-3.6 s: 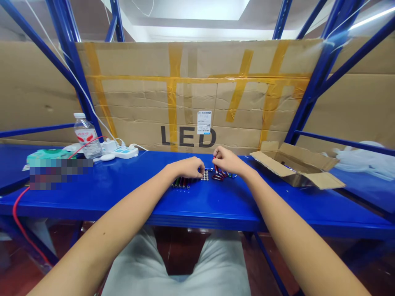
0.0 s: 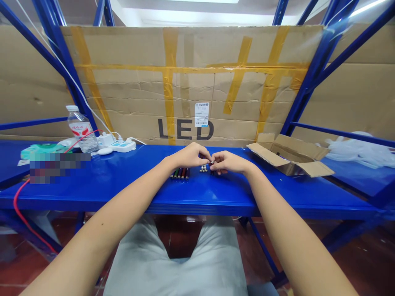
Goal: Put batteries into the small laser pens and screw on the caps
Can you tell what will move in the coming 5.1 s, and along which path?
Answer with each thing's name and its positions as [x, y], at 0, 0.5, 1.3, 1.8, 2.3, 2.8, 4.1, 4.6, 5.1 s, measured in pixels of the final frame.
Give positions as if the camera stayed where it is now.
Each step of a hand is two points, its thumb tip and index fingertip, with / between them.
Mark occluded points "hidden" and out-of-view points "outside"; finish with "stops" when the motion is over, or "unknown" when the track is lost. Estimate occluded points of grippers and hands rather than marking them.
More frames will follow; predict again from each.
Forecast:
red laser pen: [213, 165] [212, 167] [213, 170] [211, 164] [210, 167] [212, 160] [210, 153] stops
silver pen cap: hidden hidden hidden hidden [193, 160] [210, 156] [206, 152] stops
left hand: [207, 161]/[212, 163] [199, 168]/[198, 168] [201, 163]/[202, 163] [207, 158]/[211, 160] [189, 162]/[190, 163] [210, 158]/[212, 159] [207, 152]/[206, 156] stops
right hand: [210, 170]/[212, 166] [210, 172]/[212, 168] [212, 175]/[211, 171] [210, 169]/[212, 167] [210, 173]/[210, 170] [211, 165]/[212, 165] [213, 156]/[209, 155] stops

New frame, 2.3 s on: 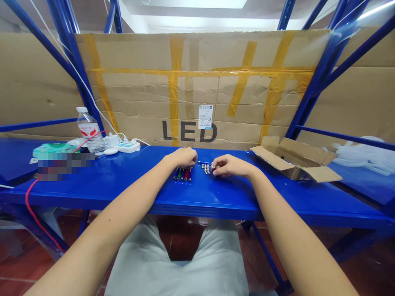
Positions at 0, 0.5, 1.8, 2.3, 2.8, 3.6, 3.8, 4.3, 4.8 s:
red laser pen: [214, 169] [216, 162] [213, 155] [213, 154] [215, 155] [211, 149] [215, 157] stops
silver pen cap: [196, 161] [213, 158] [209, 154] [210, 152] [211, 154] hidden hidden hidden hidden
left hand: [192, 164]/[193, 165] [213, 160]/[216, 161] [211, 154]/[209, 158] [211, 155]/[210, 156] [210, 155]/[210, 157] [213, 154]/[214, 148] [216, 166]/[218, 148] [213, 168]/[215, 152] [214, 169]/[218, 150]
right hand: [213, 175]/[213, 172] [214, 167]/[215, 167] [216, 158]/[213, 157] [214, 156]/[212, 157] [214, 156]/[212, 158] [213, 150]/[212, 151] [213, 150]/[214, 153] [212, 153]/[212, 156] [211, 152]/[214, 157]

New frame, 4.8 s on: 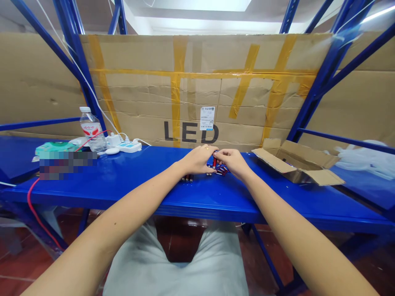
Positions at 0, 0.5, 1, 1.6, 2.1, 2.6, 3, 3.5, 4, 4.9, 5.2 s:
red laser pen: [215, 161] [207, 147] [205, 146] [209, 153] [212, 154] [213, 153] [212, 152] [211, 150] [216, 156] [212, 155] [212, 154]
left hand: [216, 171]/[220, 151] [214, 157]/[209, 139] [213, 154]/[208, 139] [213, 149]/[215, 152] [215, 153]/[217, 151] [216, 153]/[216, 148] [217, 148]/[215, 147] [208, 151]/[211, 148] [215, 155]/[219, 153] [187, 128]/[204, 138] [187, 129]/[204, 139]
right hand: [213, 153]/[216, 159] [221, 170]/[220, 172] [219, 161]/[221, 164] [216, 153]/[220, 155] [219, 154]/[219, 151] [219, 152]/[221, 151] [218, 152]/[220, 150] [214, 157]/[212, 156] [215, 155]/[217, 155] [213, 158]/[213, 160] [212, 157]/[212, 159]

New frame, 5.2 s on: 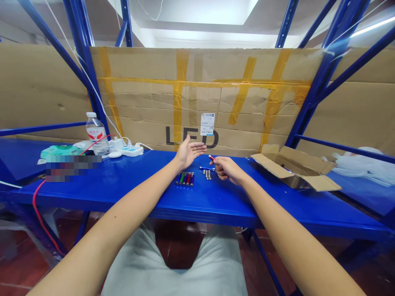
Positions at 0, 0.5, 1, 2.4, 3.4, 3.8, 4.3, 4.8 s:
left hand: [188, 134]/[204, 144] [187, 134]/[203, 144] [188, 135]/[203, 144] [186, 134]/[202, 144] [188, 134]/[202, 145] [208, 151]/[208, 151] [204, 159]/[207, 159] [203, 163]/[206, 164]

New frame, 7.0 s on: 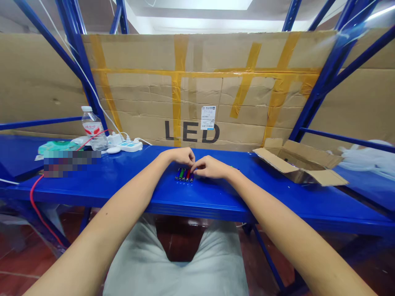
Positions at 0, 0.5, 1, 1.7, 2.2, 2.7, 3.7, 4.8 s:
dark laser pen: [192, 174] [202, 174] [222, 156] [220, 154] [220, 161] [217, 165] stops
silver button battery: hidden hidden hidden [205, 173] [204, 172] [214, 161] hidden hidden
silver button battery: hidden hidden hidden hidden hidden hidden [207, 173] [216, 161]
left hand: [192, 168]/[192, 168] [199, 162]/[199, 163] [209, 172]/[208, 173] [202, 172]/[207, 173] [201, 175]/[201, 174] [213, 161]/[214, 162] [204, 173]/[209, 175] [217, 161]/[218, 163]
right hand: [196, 173]/[191, 174] [209, 183]/[208, 179] [223, 158]/[226, 157] [222, 159]/[217, 151] [220, 168]/[220, 163] [220, 170]/[217, 173] [221, 169]/[214, 170] [217, 167]/[219, 170]

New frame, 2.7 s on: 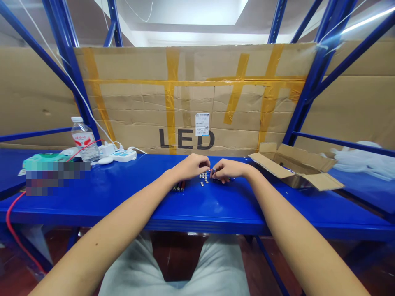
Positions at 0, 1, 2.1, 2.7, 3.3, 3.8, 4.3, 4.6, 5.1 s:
dark laser pen: [214, 173] [214, 171] [214, 171] [214, 173] [222, 162] [211, 162] [212, 162] [213, 161] [208, 162]
silver button battery: hidden [203, 181] [212, 169] hidden hidden hidden hidden hidden hidden
silver button battery: hidden hidden hidden [206, 184] [207, 181] [210, 160] hidden hidden hidden
silver pen cap: hidden hidden hidden hidden hidden hidden hidden [191, 174] [206, 157]
left hand: [208, 169]/[210, 169] [200, 182]/[205, 183] [212, 169]/[214, 171] [204, 187]/[203, 186] [205, 180]/[206, 182] [208, 162]/[213, 163] [196, 165]/[197, 166] [188, 177]/[189, 178] [204, 158]/[206, 159]
right hand: [216, 178]/[214, 181] [217, 177]/[211, 178] [213, 175]/[215, 178] [215, 180]/[212, 180] [219, 161]/[225, 164] [208, 168]/[211, 171] [207, 166]/[215, 170] [207, 166]/[217, 169] [207, 166]/[207, 168]

